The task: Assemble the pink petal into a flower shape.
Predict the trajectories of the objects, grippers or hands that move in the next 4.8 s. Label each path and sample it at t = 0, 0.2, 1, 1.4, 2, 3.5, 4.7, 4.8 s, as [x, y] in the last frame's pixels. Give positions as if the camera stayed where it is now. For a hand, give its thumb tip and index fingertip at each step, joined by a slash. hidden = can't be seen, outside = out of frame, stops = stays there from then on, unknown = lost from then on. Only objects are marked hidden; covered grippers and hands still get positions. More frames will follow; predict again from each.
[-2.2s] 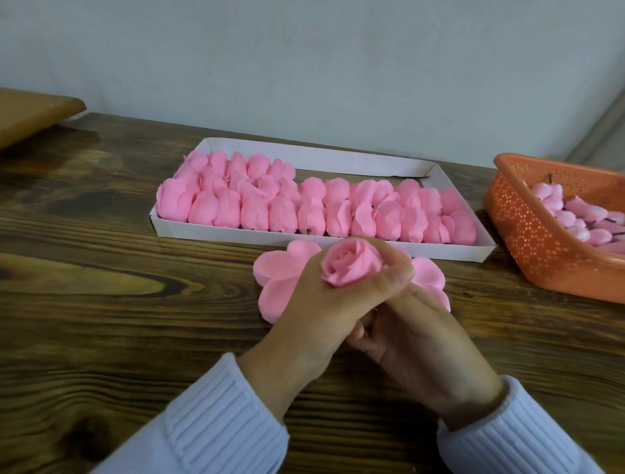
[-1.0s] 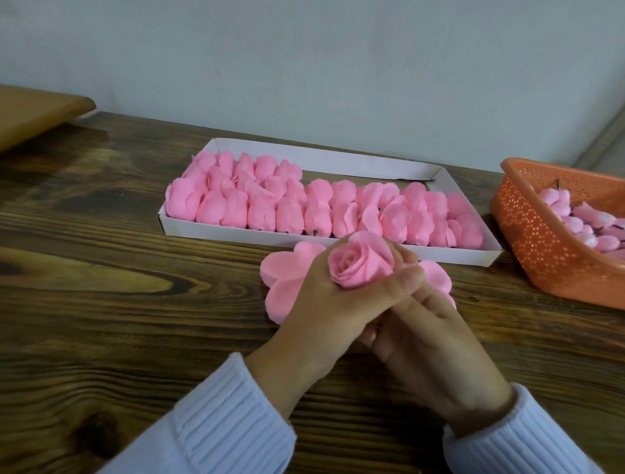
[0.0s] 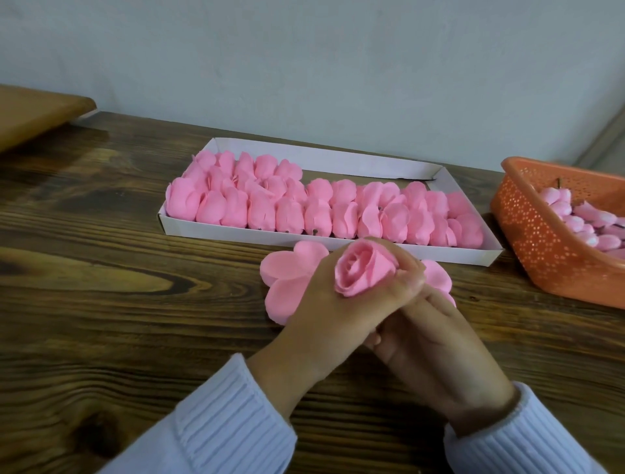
pink foam rose: [364, 268] [353, 265] [353, 264] [362, 265] [357, 266] [354, 266] stops
left hand: [421, 276]/[426, 274] [418, 271]/[421, 273] [421, 276]/[411, 274] [423, 276]/[425, 274] [427, 280]/[422, 281] [418, 263]/[420, 268] [414, 265]/[415, 272] [416, 265]/[415, 270]
right hand: [375, 271]/[345, 272] [374, 283]/[336, 263] [375, 289]/[337, 273] [372, 275]/[342, 279] [381, 290]/[346, 280] [372, 278]/[341, 270] [381, 285]/[349, 296] [373, 291]/[336, 268]

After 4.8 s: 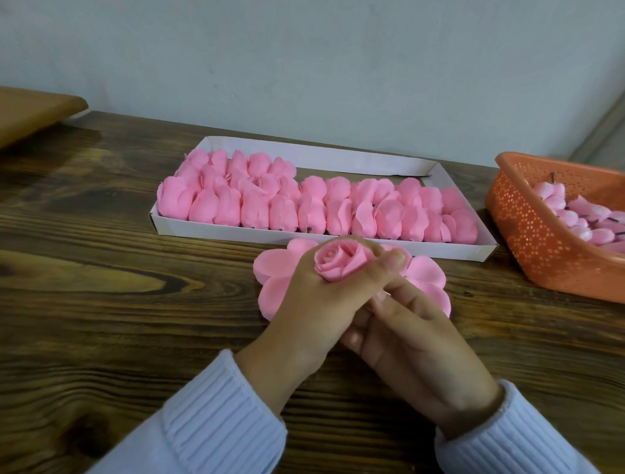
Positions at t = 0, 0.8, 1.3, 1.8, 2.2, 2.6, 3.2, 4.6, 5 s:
left hand: [406, 261]/[406, 266] [409, 260]/[421, 269] [411, 264]/[411, 272] [407, 260]/[420, 268] [407, 262]/[415, 272] [404, 257]/[411, 264] [400, 259]/[411, 271] [396, 250]/[410, 265] [400, 253]/[410, 272]
right hand: [363, 287]/[327, 265] [374, 277]/[354, 300] [368, 291]/[335, 275] [374, 274]/[342, 292] [363, 292]/[338, 278] [363, 287]/[331, 265] [371, 290]/[336, 275] [362, 284]/[333, 270] [369, 281]/[335, 291]

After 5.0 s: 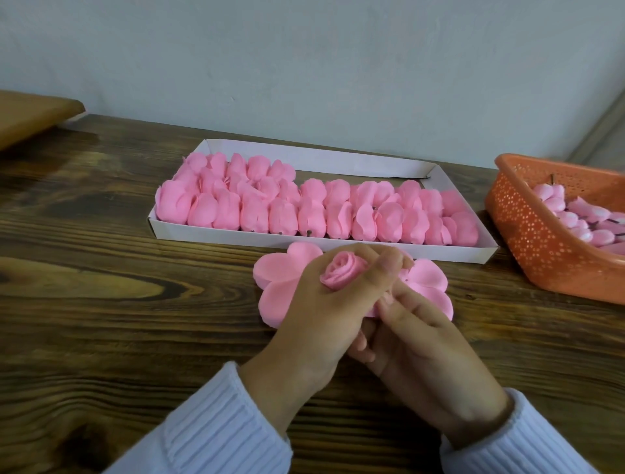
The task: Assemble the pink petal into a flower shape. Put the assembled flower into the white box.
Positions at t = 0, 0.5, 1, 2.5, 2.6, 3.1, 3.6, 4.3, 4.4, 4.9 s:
pink foam rose: [343, 271] [341, 268] [339, 266] [384, 258] [387, 259] [342, 116] [314, 154] [302, 161] [300, 162] [286, 169]
left hand: [404, 258]/[413, 276] [409, 254]/[409, 276] [402, 248]/[415, 265] [395, 257]/[369, 265] [404, 257]/[380, 267] [334, 105]/[320, 113] [317, 151]/[319, 114] [296, 173]/[288, 180] [298, 175]/[288, 181] [306, 36]/[311, 56]
right hand: [372, 286]/[337, 296] [374, 289]/[350, 314] [366, 290]/[334, 277] [400, 257]/[386, 271] [400, 254]/[383, 265] [404, 255]/[359, 257] [425, 274]/[367, 252] [422, 279]/[367, 261] [422, 279]/[368, 260] [405, 273]/[364, 258]

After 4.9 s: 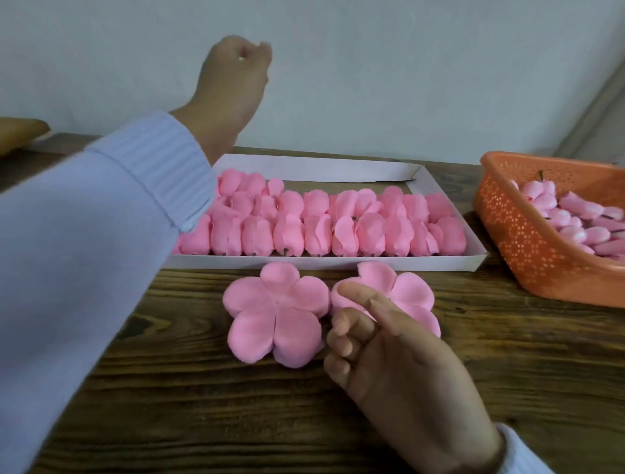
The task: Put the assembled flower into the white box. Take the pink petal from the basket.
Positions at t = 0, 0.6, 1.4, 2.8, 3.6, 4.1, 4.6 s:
pink five-lobed petal sheet: [276, 308] [250, 314] [251, 315] [391, 293] [360, 268] [338, 269] [339, 274]
left hand: [265, 42]/[273, 62] [349, 281]/[344, 276] [354, 277]/[348, 275] [358, 256]/[402, 261] [348, 253]/[376, 237] [335, 260]/[356, 247] [345, 273]/[343, 254]
right hand: [373, 312]/[333, 287] [416, 304]/[419, 292] [412, 299]/[412, 293] [393, 287]/[412, 281] [573, 241]/[559, 233] [577, 242]/[574, 236] [600, 126]/[594, 123]

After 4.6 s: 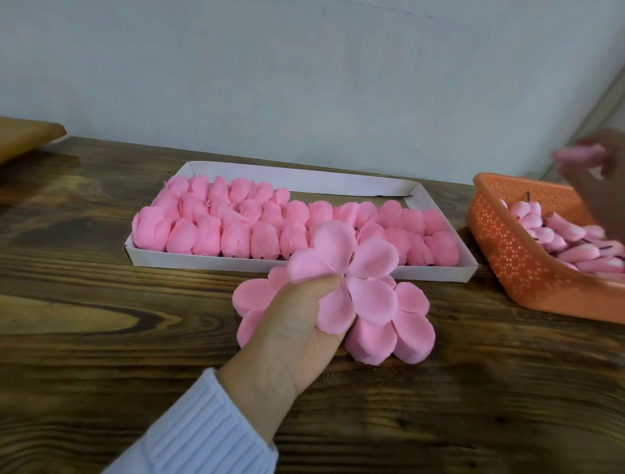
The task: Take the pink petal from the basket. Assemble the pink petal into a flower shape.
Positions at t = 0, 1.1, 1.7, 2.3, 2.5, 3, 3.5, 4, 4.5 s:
pink five-lobed petal sheet: [345, 276] [348, 282] [380, 276] [365, 308] [351, 299] [332, 281] [386, 310] [406, 303] [428, 298]
pink bud with stem: [580, 155] [395, 281] [399, 288] [339, 287] [339, 286] [329, 270] [394, 300] [411, 295] [439, 288]
left hand: [350, 275]/[347, 258] [339, 273]/[370, 262] [403, 290]/[388, 226] [379, 262]/[347, 209] [394, 286]/[375, 219] [374, 279]/[361, 241] [419, 316]/[375, 224] [403, 338]/[365, 235] [409, 361]/[389, 230]
right hand: [577, 154]/[572, 151] [380, 277]/[387, 278] [379, 287]/[375, 280] [353, 315]/[331, 302] [344, 307]/[322, 288] [367, 304]/[356, 288] [349, 325]/[341, 294] [362, 306]/[357, 295] [372, 306]/[376, 307]

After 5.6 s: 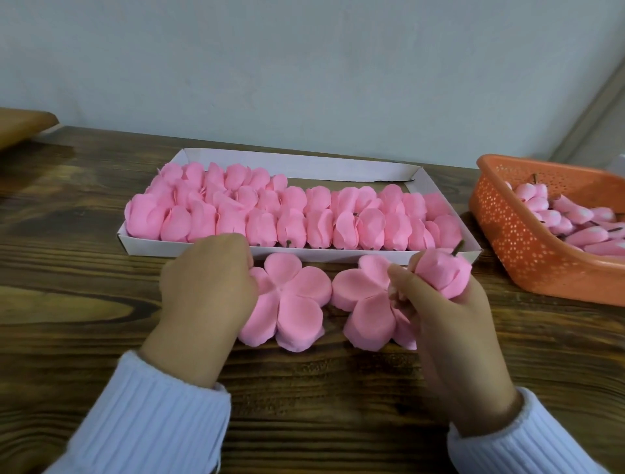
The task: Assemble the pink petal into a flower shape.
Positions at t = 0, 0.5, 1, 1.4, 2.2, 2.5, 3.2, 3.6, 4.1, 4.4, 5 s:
pink five-lobed petal sheet: [442, 274] [440, 274] [435, 282] [467, 280] [378, 305] hidden hidden hidden hidden hidden hidden
pink bud with stem: [449, 264] [447, 263] [441, 271] [476, 272] [379, 290] hidden hidden hidden [347, 277] [353, 275] hidden
pink five-lobed petal sheet: [279, 291] [286, 259] [358, 296] [364, 288] [384, 269] [390, 291] [392, 306] [387, 294] [356, 295] [357, 286] [373, 305]
left hand: [251, 260]/[250, 258] [279, 227]/[269, 246] [365, 279]/[358, 268] [361, 273]/[361, 273] [364, 267]/[386, 217] [362, 300]/[413, 275] [400, 274]/[398, 266] [379, 251]/[405, 247] [399, 269]/[371, 277] [401, 285]/[384, 231] [394, 318]/[386, 213]
right hand: [389, 266]/[399, 279] [384, 269]/[386, 284] [379, 282]/[380, 271] [411, 270]/[417, 274] [340, 327]/[358, 339] [349, 321]/[378, 338] [374, 342]/[387, 303] [351, 360]/[350, 313] [370, 259]/[320, 264] [391, 254]/[322, 254] [366, 290]/[364, 278]

